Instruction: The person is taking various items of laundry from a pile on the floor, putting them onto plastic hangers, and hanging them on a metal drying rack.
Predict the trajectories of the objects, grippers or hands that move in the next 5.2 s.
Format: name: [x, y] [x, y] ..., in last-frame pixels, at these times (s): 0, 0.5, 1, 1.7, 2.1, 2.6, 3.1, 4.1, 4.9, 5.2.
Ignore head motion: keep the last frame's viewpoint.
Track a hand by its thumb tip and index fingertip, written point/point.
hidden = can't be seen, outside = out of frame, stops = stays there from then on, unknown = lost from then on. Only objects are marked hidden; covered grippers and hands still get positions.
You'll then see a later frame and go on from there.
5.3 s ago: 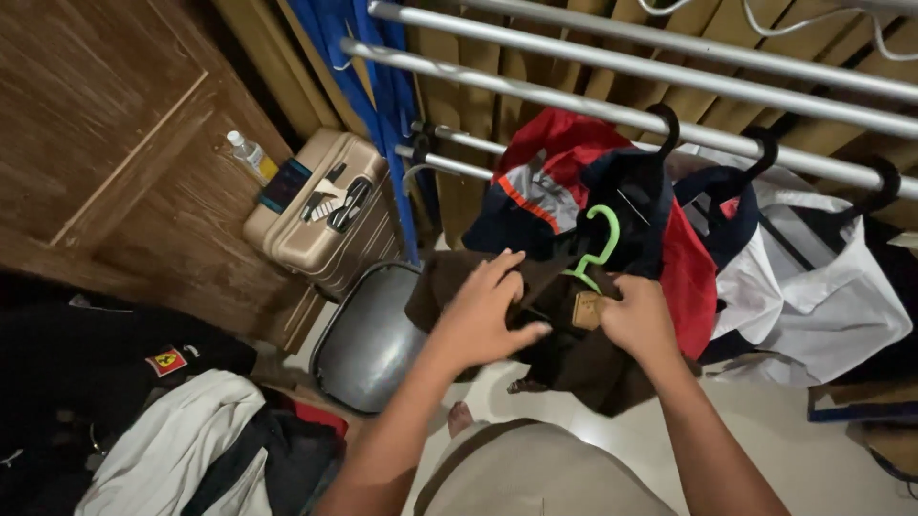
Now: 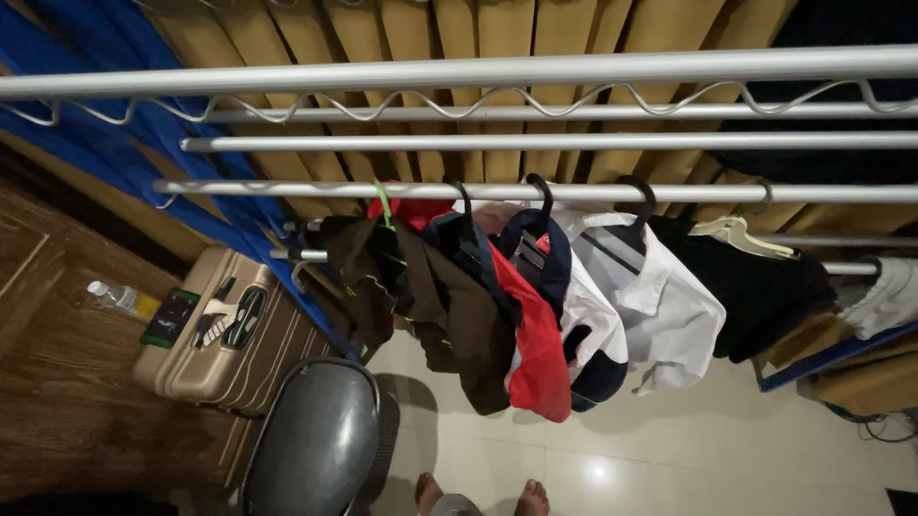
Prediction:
dark brown shirt: [427, 301] [427, 301] [427, 301] [427, 301] [427, 301] [427, 301] [422, 308] [411, 420] [435, 450] [437, 442]
green plastic hanger: [387, 222] [387, 222] [387, 222] [387, 222] [387, 222] [387, 222] [398, 225] [368, 408] [318, 375] [337, 349]

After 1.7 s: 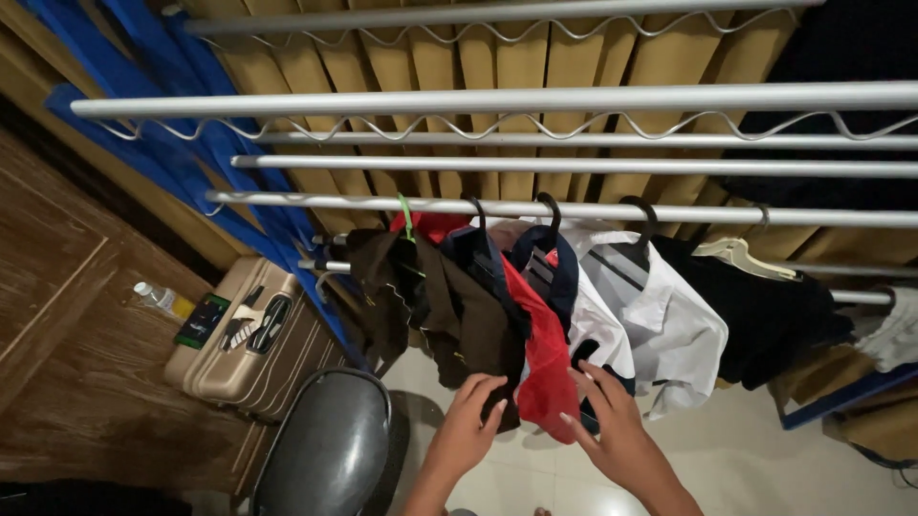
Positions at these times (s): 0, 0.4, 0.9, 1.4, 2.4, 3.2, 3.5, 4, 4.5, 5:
dark brown shirt: [438, 312] [438, 312] [438, 312] [436, 315] [421, 416] [443, 444] [444, 436] [420, 431] stops
green plastic hanger: [409, 232] [409, 232] [409, 232] [417, 236] [384, 397] [342, 357] [359, 337] [362, 322] [396, 259] [408, 263]
left hand: [503, 400]/[507, 379] [495, 392]/[499, 367] [422, 309]/[424, 296] [417, 255]/[413, 238] [347, 364]/[356, 372] [399, 368]/[368, 344] [414, 338]/[397, 324] [405, 309]/[401, 316] [421, 222]/[426, 239] [423, 240]/[439, 254]
right hand: [566, 419]/[567, 370] [559, 411]/[565, 361] [485, 348]/[484, 307] [421, 272]/[437, 262] [449, 413]/[454, 408] [431, 419]/[445, 422] [459, 408]/[471, 420] [423, 398]/[439, 365] [445, 350]/[452, 332] [454, 376]/[454, 366]

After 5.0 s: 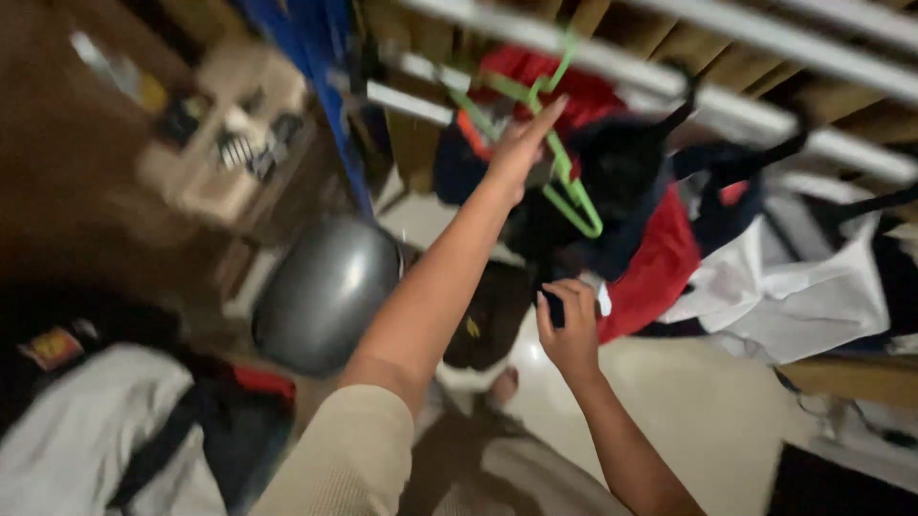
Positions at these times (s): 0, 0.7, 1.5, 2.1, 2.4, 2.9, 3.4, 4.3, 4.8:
dark brown shirt: [485, 312] [457, 291] [446, 285] [452, 326] [350, 329] [284, 310] [298, 304] [306, 325] [306, 325]
green plastic hanger: [542, 143] hidden hidden [518, 132] stops
red and navy jacket: [610, 193] [610, 193] [610, 193] [610, 193] [610, 193] [610, 193] [610, 193] [596, 232] [624, 260]
black plastic hanger: [653, 140] hidden hidden hidden hidden hidden hidden [626, 152] [654, 195]
left hand: [559, 106]/[552, 125] [451, 351]/[444, 353] [464, 336]/[444, 293] [451, 333]/[441, 317] [391, 342]/[387, 325] [272, 299]/[265, 308] [339, 318]/[312, 316] [601, 186]/[586, 153] [567, 178]/[553, 146]
right hand: [541, 295]/[546, 285] [483, 305]/[486, 290] [505, 345]/[498, 332] [436, 376]/[424, 386] [363, 318]/[329, 293] [420, 322]/[417, 299] [488, 331]/[485, 311] [638, 201]/[639, 212] [687, 256]/[684, 256]

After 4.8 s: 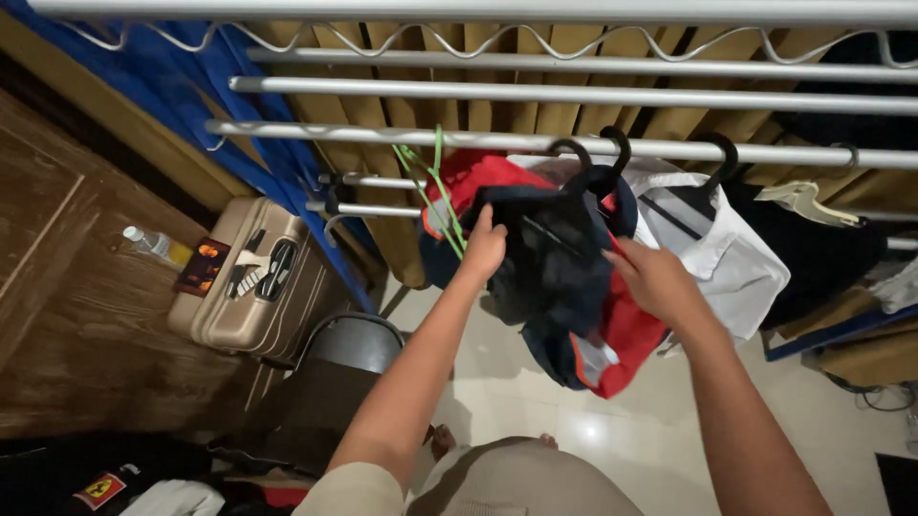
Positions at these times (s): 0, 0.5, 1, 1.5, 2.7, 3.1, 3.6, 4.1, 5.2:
red and navy jacket: [552, 272] [579, 334] [615, 385] [617, 398] [552, 370] [534, 379] [441, 395] [309, 404] [342, 396]
black plastic hanger: [562, 215] [593, 324] [578, 372] [614, 342] [520, 208] stops
left hand: [502, 226]/[487, 206] [521, 253]/[520, 239] [543, 271]/[564, 279] [508, 332]/[562, 294] [537, 187]/[492, 198] [525, 350]/[516, 285] [444, 394]/[447, 383] [295, 407]/[294, 419] [584, 285]/[587, 275]
right hand: [607, 256]/[611, 258] [685, 370]/[664, 361] [704, 415]/[686, 425] [720, 409]/[693, 394] [606, 352]/[606, 367] [563, 391]/[543, 376] [393, 402]/[392, 391] [425, 384]/[419, 371] [646, 250]/[658, 237]

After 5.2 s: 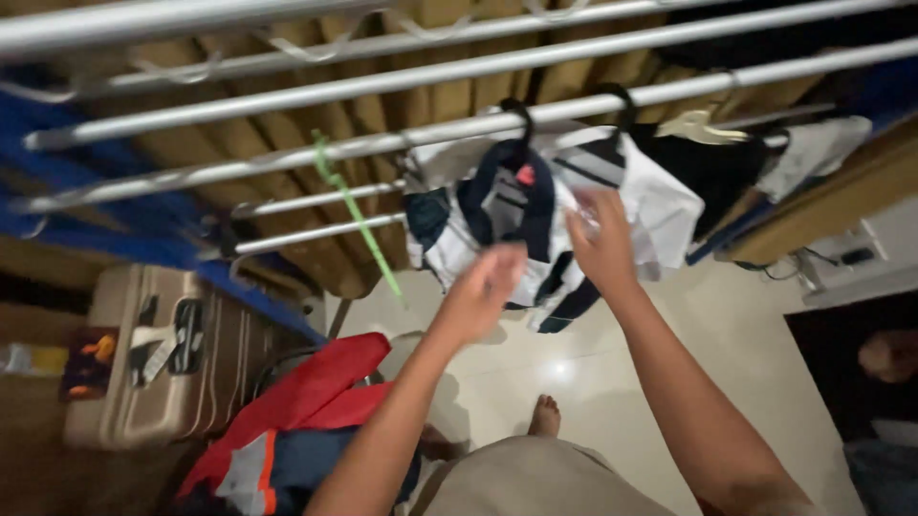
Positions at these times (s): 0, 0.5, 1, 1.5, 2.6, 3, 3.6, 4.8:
white and navy jacket: [495, 229] [495, 231] [533, 257] [610, 340] [588, 353] [565, 368] [478, 394] [285, 448]
black plastic hanger: [514, 172] [510, 164] [561, 233] [638, 318] [553, 316] [499, 344] [247, 508] outside
left hand: [516, 268]/[517, 255] [533, 195]/[506, 180] [519, 245]/[499, 236] [549, 299]/[538, 320] [430, 369]/[425, 362] [556, 356]/[466, 353] [302, 472]/[253, 477] outside
right hand: [565, 213]/[572, 198] [543, 202]/[544, 193] [618, 263]/[616, 243] [719, 348]/[700, 330] [639, 351]/[651, 355] [585, 392]/[590, 391] [536, 379]/[521, 372] [310, 499]/[298, 475]

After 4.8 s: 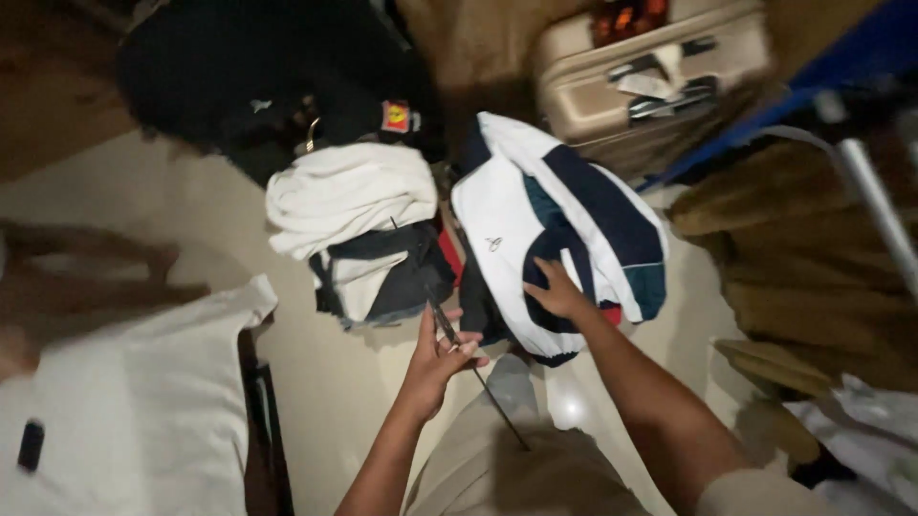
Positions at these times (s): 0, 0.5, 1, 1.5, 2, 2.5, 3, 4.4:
black plastic hanger: [452, 337] [687, 380] outside outside outside outside stops
white collared shirt: [861, 437] [861, 437] [861, 437] [861, 437] [861, 437] outside outside [730, 497]
left hand: [472, 344]/[447, 304] [712, 437]/[689, 310] outside outside outside outside outside [690, 449]/[737, 391]
right hand: [523, 286]/[535, 261] outside/[725, 439] outside outside outside outside outside outside

